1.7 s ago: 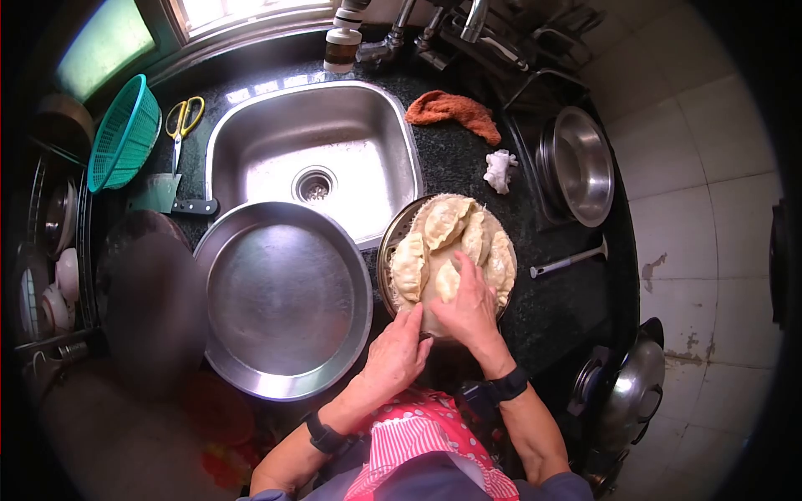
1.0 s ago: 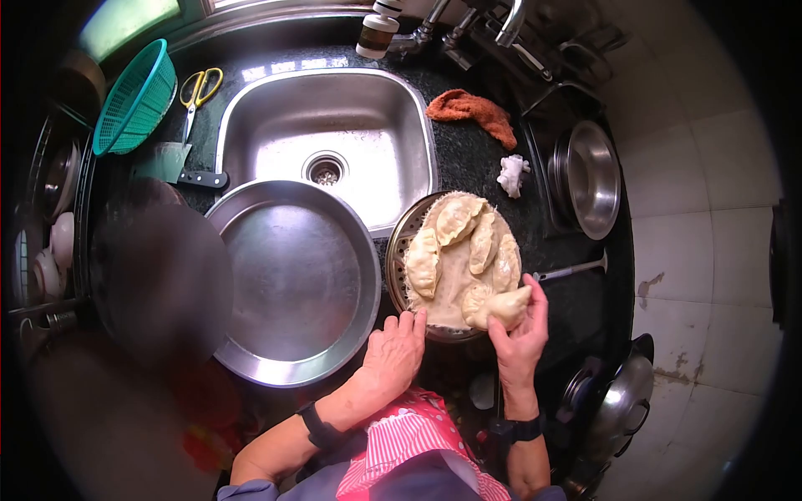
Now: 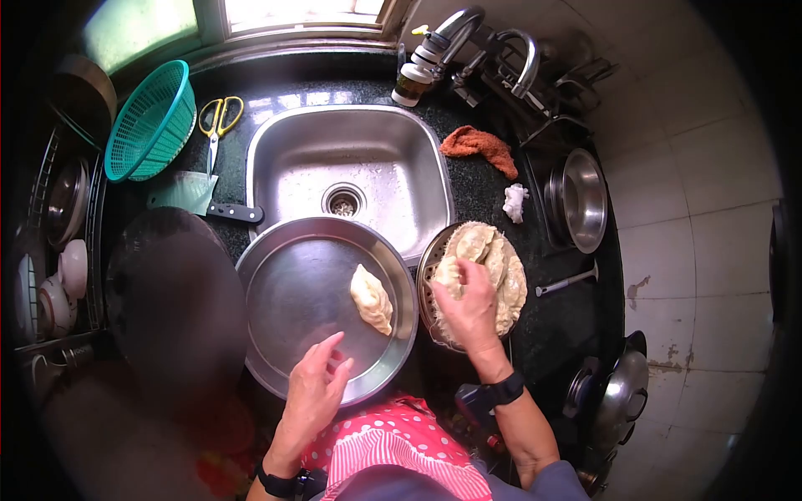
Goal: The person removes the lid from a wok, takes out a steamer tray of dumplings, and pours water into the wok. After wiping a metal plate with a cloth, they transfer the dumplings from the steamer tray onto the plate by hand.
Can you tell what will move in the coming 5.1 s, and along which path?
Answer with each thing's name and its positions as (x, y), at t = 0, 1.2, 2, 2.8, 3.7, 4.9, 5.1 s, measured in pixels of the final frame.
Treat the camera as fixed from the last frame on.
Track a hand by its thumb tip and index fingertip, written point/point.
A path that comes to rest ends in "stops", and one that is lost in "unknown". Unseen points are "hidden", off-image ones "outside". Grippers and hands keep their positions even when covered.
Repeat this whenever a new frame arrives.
pleated oblong dumpling: (447, 277) (459, 277) (466, 275) (500, 249) (338, 338) stops
beige steamer liner cloth: (489, 286) (482, 314) (477, 313) (469, 300) stops
left hand: (346, 365)/(338, 336) (460, 306)/(456, 292) (460, 313)/(455, 285) (447, 325)/(438, 300) (318, 335)/(310, 305) (328, 341)/(304, 310) (357, 352)/(324, 312)
right hand: (434, 289)/(457, 263) (454, 296)/(469, 258) (475, 284)/(471, 259) (517, 244)/(500, 240) (357, 367)/(350, 350) (363, 313)/(366, 273) (365, 320)/(370, 280)

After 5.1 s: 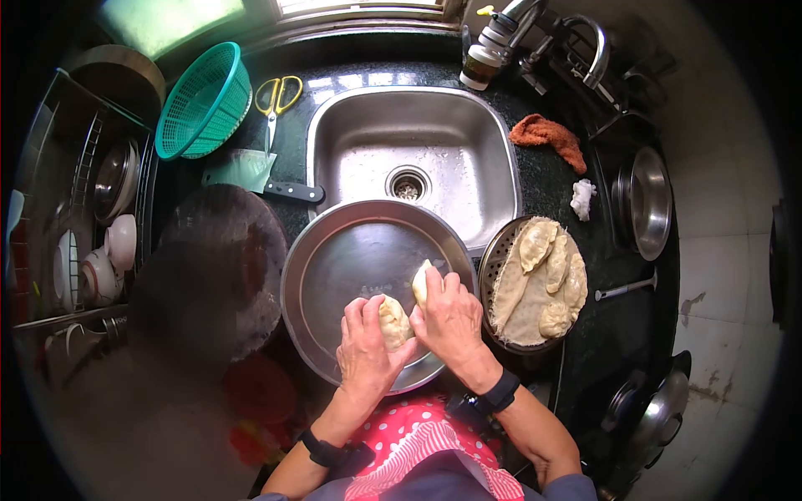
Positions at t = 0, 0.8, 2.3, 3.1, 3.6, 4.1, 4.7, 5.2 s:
pleated oblong dumpling: (424, 286) (430, 321) stops
pleated oblong dumpling: (393, 322) (399, 331) (388, 339) stops
pleated oblong dumpling: (536, 243) (538, 242) (550, 230) (565, 191) (547, 189) (502, 189) (391, 226) (336, 261)
beige steamer liner cloth: (529, 294) (529, 294) (540, 275) (545, 265) (534, 272) stops
left hand: (410, 342)/(381, 298) (407, 345)/(410, 313) (515, 315)/(523, 284) (527, 290)/(527, 261) (570, 187)/(555, 176) (510, 169)/(507, 165) (392, 231)/(382, 208) (320, 274)/(318, 262)
right hand: (422, 309)/(431, 269) (544, 259)/(561, 231) (565, 233)/(545, 224) (581, 189)/(569, 176) (571, 191)/(561, 170) (578, 204)/(584, 168) (446, 241)/(425, 204) (365, 254)/(356, 234)

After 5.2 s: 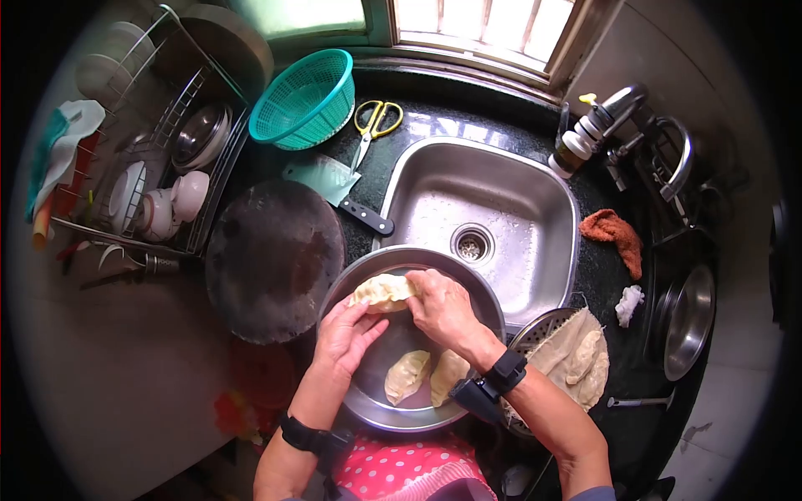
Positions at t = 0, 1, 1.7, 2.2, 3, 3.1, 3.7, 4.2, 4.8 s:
crumpled white wiping cloth: (629, 304) (614, 290) (427, 322) (472, 314) (430, 342) (426, 358) (466, 336) (502, 388) (588, 434)
beige steamer liner cloth: (559, 359) (559, 359) (559, 359) (559, 359) (559, 359) (559, 359) (559, 359) (559, 359) (567, 377)
left hand: (365, 301)/(367, 289) (355, 348)/(356, 337) (355, 355)/(355, 341) (358, 356)/(356, 342) (428, 352)/(433, 320) (430, 359)/(429, 340) (466, 351)/(485, 344) (518, 409)/(531, 388) (543, 432)/(560, 413)
right hand: (412, 298)/(410, 278) (612, 306)/(612, 292) (446, 352)/(443, 347) (476, 353)/(480, 350) (436, 359)/(442, 329) (435, 392)/(451, 352) (497, 432)/(506, 415) (520, 417)/(535, 387) (593, 446)/(620, 434)

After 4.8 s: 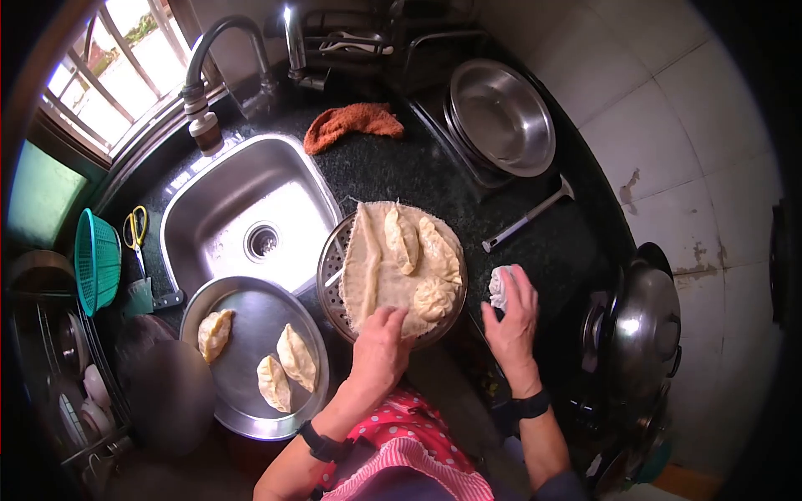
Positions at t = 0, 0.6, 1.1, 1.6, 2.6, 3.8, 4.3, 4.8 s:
pleated oblong dumpling: (401, 239) (395, 234) (400, 237) (402, 238) (383, 255) (227, 367) stops
pleated oblong dumpling: (437, 249) (437, 249) (437, 249) (437, 249) (437, 249) (437, 249) (421, 231) (424, 231)
beige steamer liner cloth: (391, 273) (373, 251) (375, 248) (383, 254) (344, 253) (338, 276) (363, 252) (390, 246)
left hand: (410, 337)/(406, 309) (391, 294)/(383, 261) (382, 293)/(369, 256) (407, 276)/(380, 231) (360, 285)/(333, 253) (210, 404)/(199, 400) (378, 315)/(371, 273) (390, 287)/(400, 258)
right hand: (490, 304)/(504, 271) (388, 240)/(401, 212) (392, 235)/(405, 206) (401, 242)/(400, 214) (390, 255)/(395, 207) (244, 321)/(252, 312) (419, 253)/(429, 220) (426, 244)/(433, 223)

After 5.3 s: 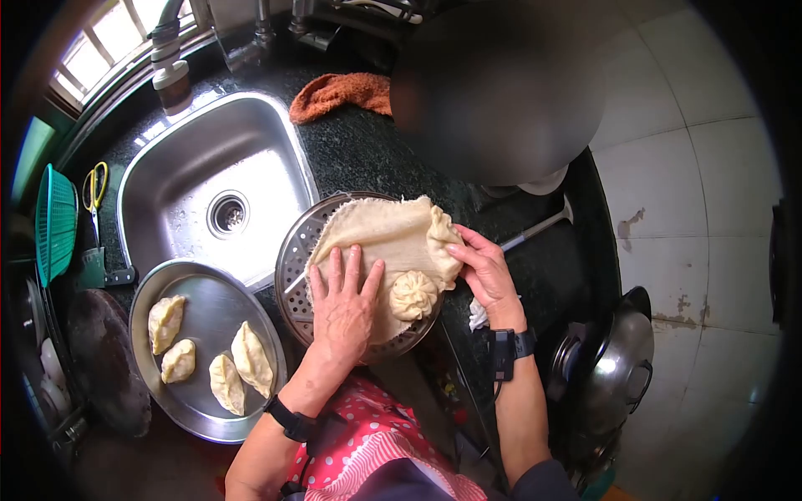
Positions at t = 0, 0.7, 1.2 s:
pleated oblong dumpling: (442, 244) (430, 240) (439, 220)
beige steamer liner cloth: (380, 244) (370, 249) (374, 260)
left hand: (371, 298)/(376, 262) (400, 275)/(413, 244) (439, 280)/(458, 258)
right hand: (452, 246)/(447, 226) (452, 291)/(467, 265) (454, 286)/(461, 282)

